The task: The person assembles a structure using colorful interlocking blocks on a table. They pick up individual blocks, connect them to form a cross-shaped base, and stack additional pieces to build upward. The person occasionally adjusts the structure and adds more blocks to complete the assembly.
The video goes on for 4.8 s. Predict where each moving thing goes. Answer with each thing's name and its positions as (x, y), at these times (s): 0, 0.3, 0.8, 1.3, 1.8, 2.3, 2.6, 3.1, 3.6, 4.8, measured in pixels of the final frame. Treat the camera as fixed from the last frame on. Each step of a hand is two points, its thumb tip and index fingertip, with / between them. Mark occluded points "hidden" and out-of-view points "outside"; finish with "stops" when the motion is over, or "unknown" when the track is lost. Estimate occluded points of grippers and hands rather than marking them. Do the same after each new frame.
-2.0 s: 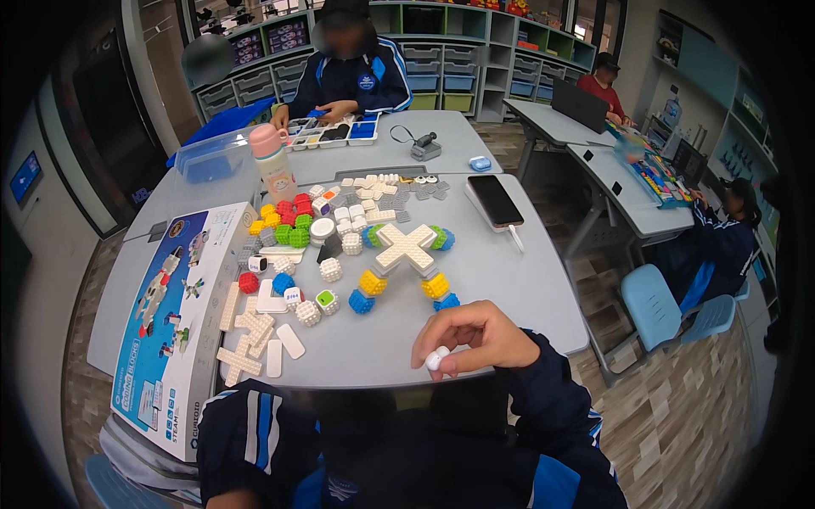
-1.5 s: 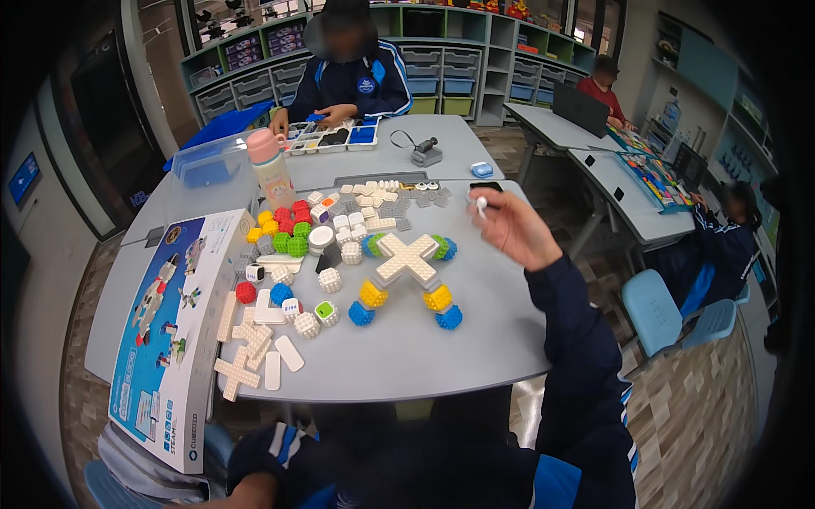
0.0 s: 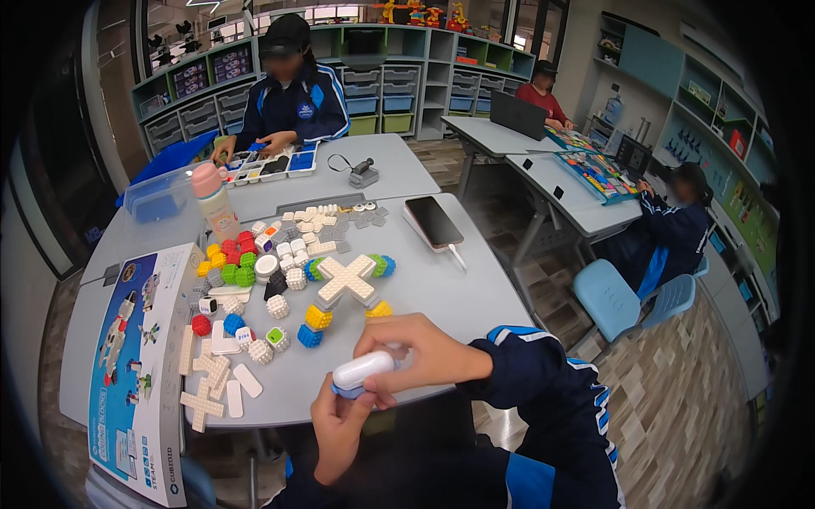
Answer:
white earbud: (397, 352) (398, 339) (399, 319) hidden hidden hidden hidden hidden hidden hidden
blue and white earbud case: (362, 374) (390, 397) (360, 346) (350, 300) (369, 322) (387, 296) (475, 217) (465, 215) (451, 214) (451, 214)
left hand: (377, 394)/(366, 367) (393, 415)/(391, 397) (369, 369)/(360, 345) (359, 321)/(347, 298) (370, 341)/(357, 319) (373, 341)/(365, 316) (330, 333)/(324, 310) (307, 326)/(302, 310) (340, 287)/(321, 268) (355, 284)/(347, 319)
right hand: (370, 380)/(370, 365) (399, 372)/(396, 380) (398, 333)/(389, 317) (372, 306)/(367, 290) (379, 314)/(366, 300) (399, 291)/(393, 278) (476, 211)/(482, 218) (464, 208)/(464, 215) (396, 256)/(394, 258) (364, 295)/(377, 324)

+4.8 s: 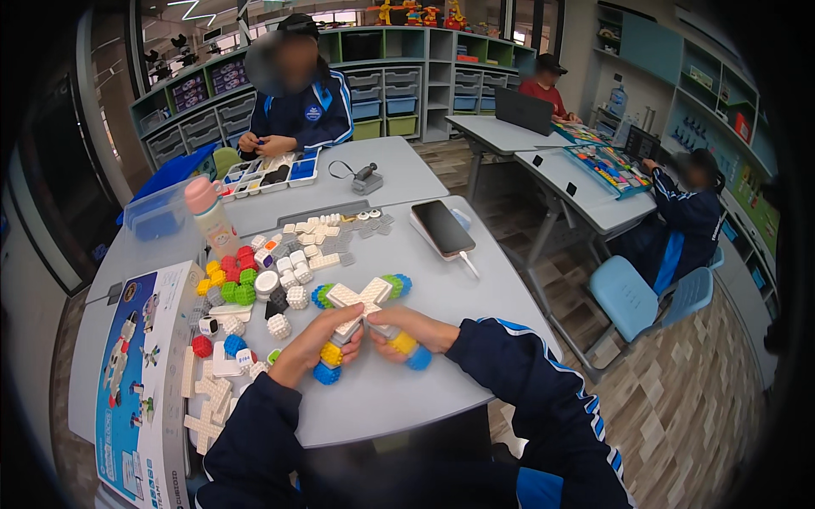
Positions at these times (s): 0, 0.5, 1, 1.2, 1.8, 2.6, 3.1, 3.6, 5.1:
cross-shaped block structure with colorful legs: (360, 304) (360, 304) (359, 303) (359, 304) (360, 304) (359, 302) (358, 302) (358, 303) (372, 290)

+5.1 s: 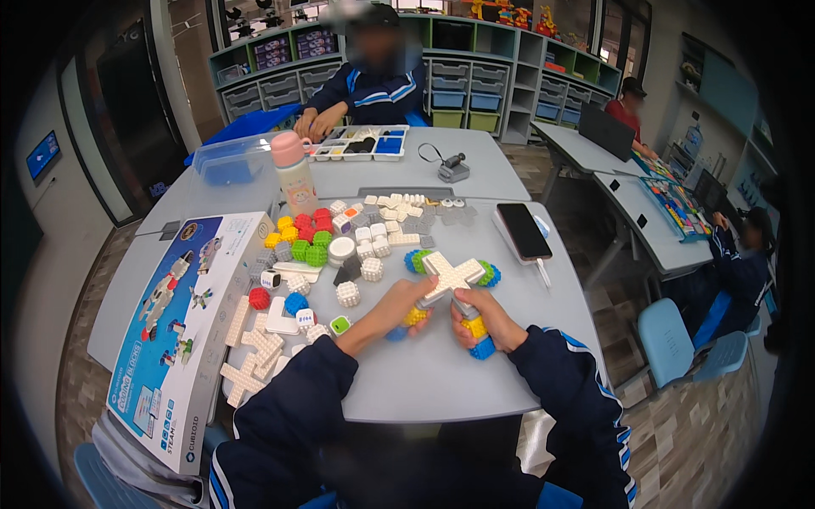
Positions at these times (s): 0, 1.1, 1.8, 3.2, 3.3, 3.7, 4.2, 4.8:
cross-shaped block structure with colorful legs: (451, 277) (447, 273) (443, 267) (426, 260) stops
left hand: (434, 275)/(429, 316) (430, 267)/(426, 307) (420, 261)/(428, 300) (401, 250)/(402, 287) stops
right hand: (460, 288)/(459, 320) (475, 264)/(451, 306) (472, 268)/(459, 304) (453, 341)/(444, 273) (450, 340)/(449, 272) (449, 339)/(449, 283) (453, 341)/(446, 293) (450, 339)/(452, 288)

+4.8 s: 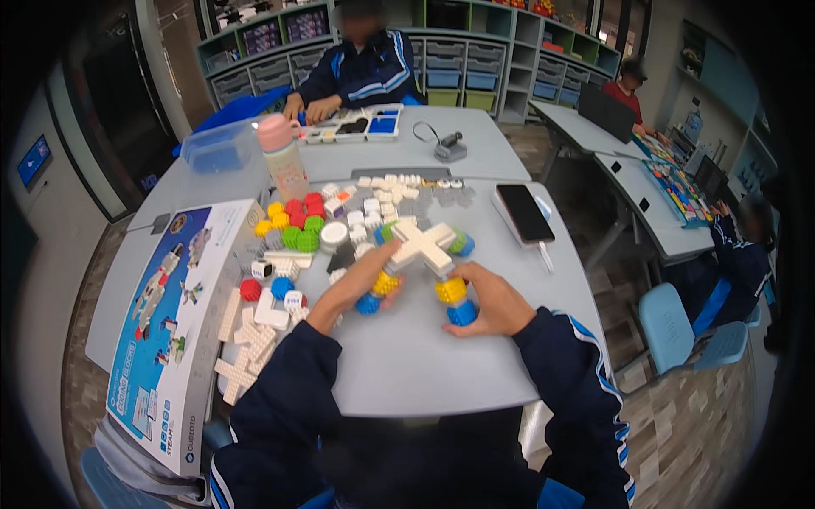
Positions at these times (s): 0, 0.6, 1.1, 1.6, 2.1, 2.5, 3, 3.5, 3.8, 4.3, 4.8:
cross-shaped block structure with colorful legs: (422, 246) (420, 245) (422, 245) (422, 245) (422, 244) (423, 244) (418, 223) (447, 253) (449, 252) (458, 256) (463, 254)
left hand: (397, 239)/(399, 278) (396, 239)/(398, 278) (397, 239)/(401, 279) (398, 235)/(401, 275) (398, 239)/(402, 278) (399, 240)/(403, 279) (392, 233)/(407, 270) (428, 258)/(434, 294) (429, 254)/(438, 293) (449, 255)/(448, 292) (451, 253)/(450, 289)
right hand: (449, 327)/(451, 274) (451, 323)/(452, 276) (451, 325)/(454, 275) (453, 320)/(454, 272) (452, 323)/(455, 276) (453, 321)/(454, 277) (460, 282)/(474, 244) (457, 279)/(459, 271) (460, 273)/(460, 270) (484, 254)/(473, 289) (491, 251)/(482, 288)

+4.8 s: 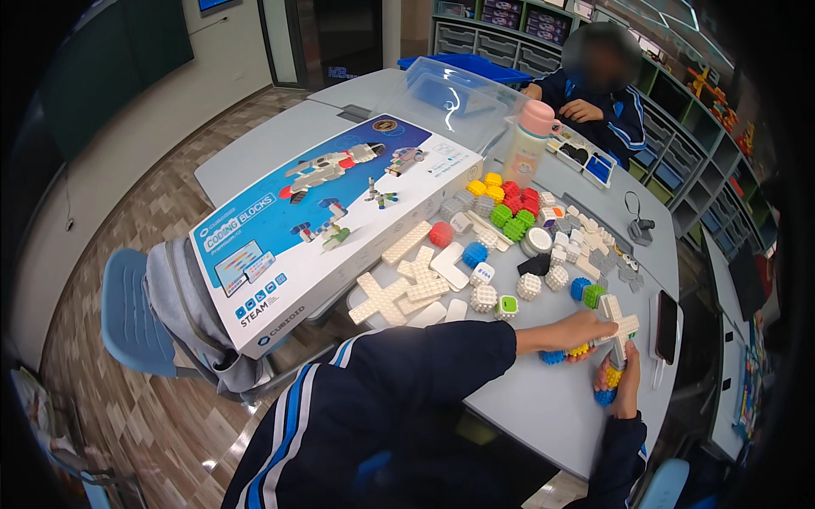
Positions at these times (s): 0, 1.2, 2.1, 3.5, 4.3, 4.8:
left hand: (617, 323)/(592, 349) (618, 331)/(589, 355) (616, 333)/(600, 348) (598, 321)/(601, 310) (597, 326)/(601, 312) (596, 330)/(601, 313)
right hand: (633, 340)/(607, 364) (644, 327)/(642, 339) (499, 296)/(502, 268) (567, 270)/(570, 247) (565, 272)/(567, 250) (565, 274)/(566, 255)

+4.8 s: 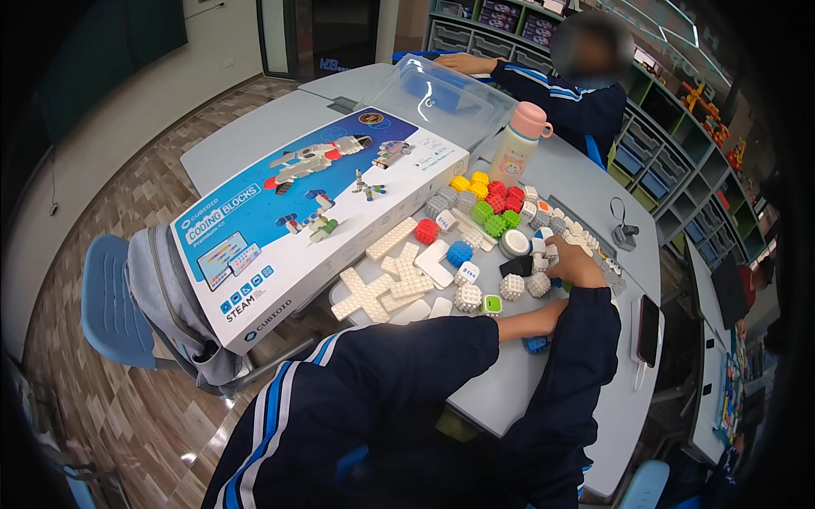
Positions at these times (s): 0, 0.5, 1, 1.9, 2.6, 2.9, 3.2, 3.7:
white block piece with blue face: hidden (553, 256) (595, 249) (688, 308) (675, 301) (675, 307) (664, 311) (629, 327)
left hand: (579, 331)/(584, 315) (578, 330)/(581, 318) (598, 316)/(573, 341) (591, 317)/(566, 344) (593, 319)/(569, 342) (593, 318)/(568, 343) (594, 319)/(569, 343) (595, 322)/(581, 342)
right hand: (549, 276)/(551, 256) (545, 267)/(553, 257) (603, 283)/(602, 271) (679, 313)/(659, 281) (675, 294)/(651, 286) (666, 308)/(651, 284) (653, 322)/(644, 295) (627, 347)/(629, 324)

